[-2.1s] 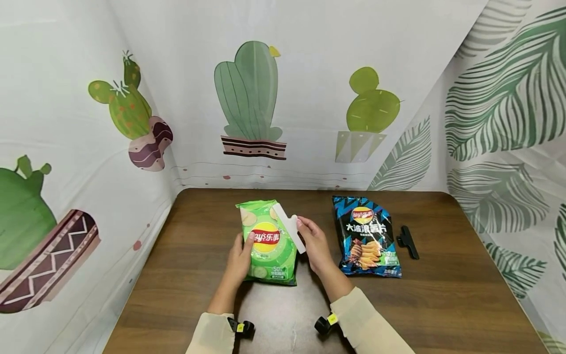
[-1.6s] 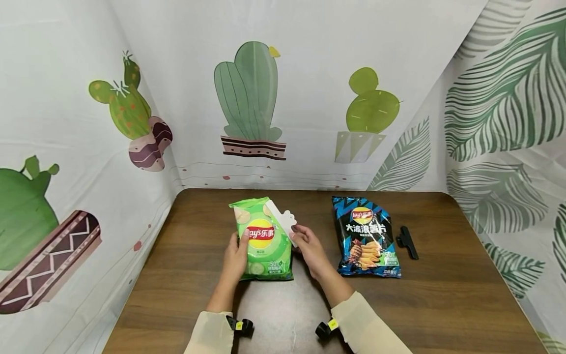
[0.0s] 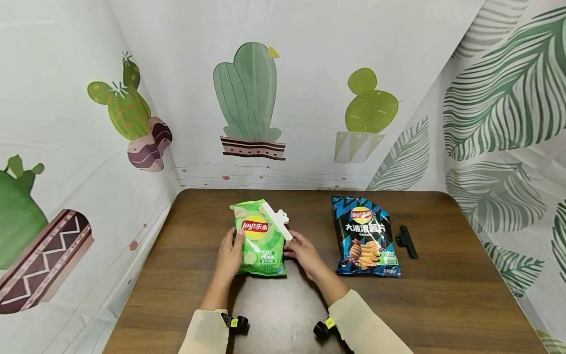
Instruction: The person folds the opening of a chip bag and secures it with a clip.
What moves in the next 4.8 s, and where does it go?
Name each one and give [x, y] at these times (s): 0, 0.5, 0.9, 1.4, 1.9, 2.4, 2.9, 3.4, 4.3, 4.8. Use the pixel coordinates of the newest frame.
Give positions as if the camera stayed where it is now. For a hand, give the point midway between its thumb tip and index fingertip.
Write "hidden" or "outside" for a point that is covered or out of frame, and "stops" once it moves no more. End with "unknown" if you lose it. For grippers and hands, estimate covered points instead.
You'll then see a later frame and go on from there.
left hand: [239, 228] [239, 230] [239, 230] [239, 230] [235, 229] [236, 227] [239, 224] [242, 222] [253, 221] [268, 227]
right hand: [289, 238] [289, 237] [289, 237] [291, 237] [293, 233] [295, 231] [294, 230] [293, 228] [306, 221] [314, 219]

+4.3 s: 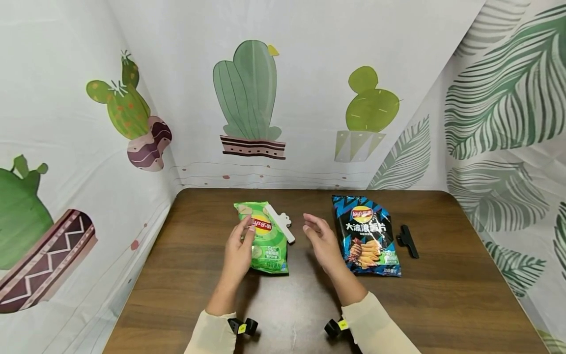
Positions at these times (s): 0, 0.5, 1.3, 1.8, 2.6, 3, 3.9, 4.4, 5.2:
left hand: [253, 221] [268, 226] [285, 232] [295, 237] [302, 239] [307, 239] [315, 242] [321, 247] [335, 252]
right hand: [306, 220] [314, 219] [333, 217] [345, 218] [367, 220] [378, 220] [396, 225] [393, 227] [390, 229]

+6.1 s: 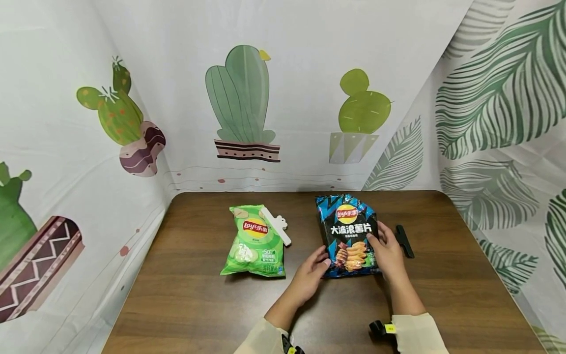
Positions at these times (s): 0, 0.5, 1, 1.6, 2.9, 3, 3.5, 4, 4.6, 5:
blue and black Lay's chip bag: [348, 236] [344, 233] [339, 230] [334, 228] [325, 227] [325, 227] [323, 227] [320, 229] [317, 232] [316, 233]
left hand: [330, 253] [325, 252] [319, 249] [315, 245] [313, 244] [312, 244] [299, 235] [279, 211] [289, 199] [302, 204]
right hand: [378, 227] [373, 224] [366, 224] [364, 220] [357, 216] [356, 216] [355, 217] [354, 218] [348, 219] [344, 219]

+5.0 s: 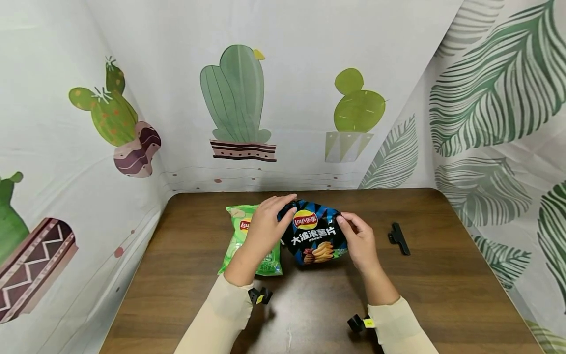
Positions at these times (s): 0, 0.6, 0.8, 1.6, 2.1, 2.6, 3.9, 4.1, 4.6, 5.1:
right hand: [340, 218] [340, 220] [340, 219] [339, 222] [338, 219] [335, 224] [349, 216] [355, 217] [370, 220] [383, 225]

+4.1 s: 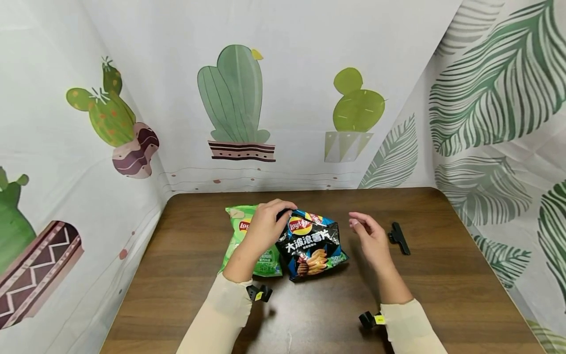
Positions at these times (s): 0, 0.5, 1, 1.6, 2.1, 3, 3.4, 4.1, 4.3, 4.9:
black bag clip: [400, 238] [400, 238] [398, 236] [397, 235] [395, 236] [394, 239] [391, 240] [388, 241] [386, 241] [380, 239]
right hand: [355, 217] [369, 220] [382, 224] [395, 230] [394, 234] [395, 238] [397, 235] [397, 235] [393, 233] [386, 232]

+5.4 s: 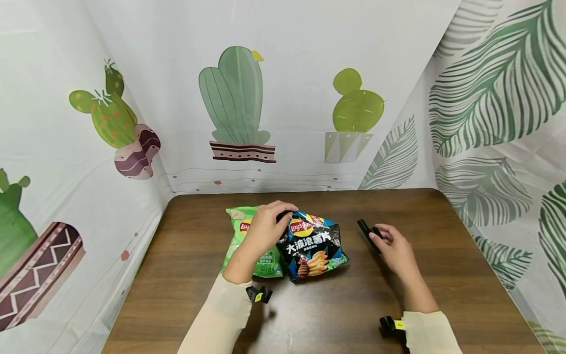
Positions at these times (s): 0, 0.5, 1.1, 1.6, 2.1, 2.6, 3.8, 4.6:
black bag clip: [370, 236] [363, 234] [357, 231] [354, 228] [351, 228] [347, 226] [333, 222] [321, 222]
right hand: [377, 229] [371, 230] [366, 226] [363, 224] [360, 222] [356, 220] [340, 216] [330, 216]

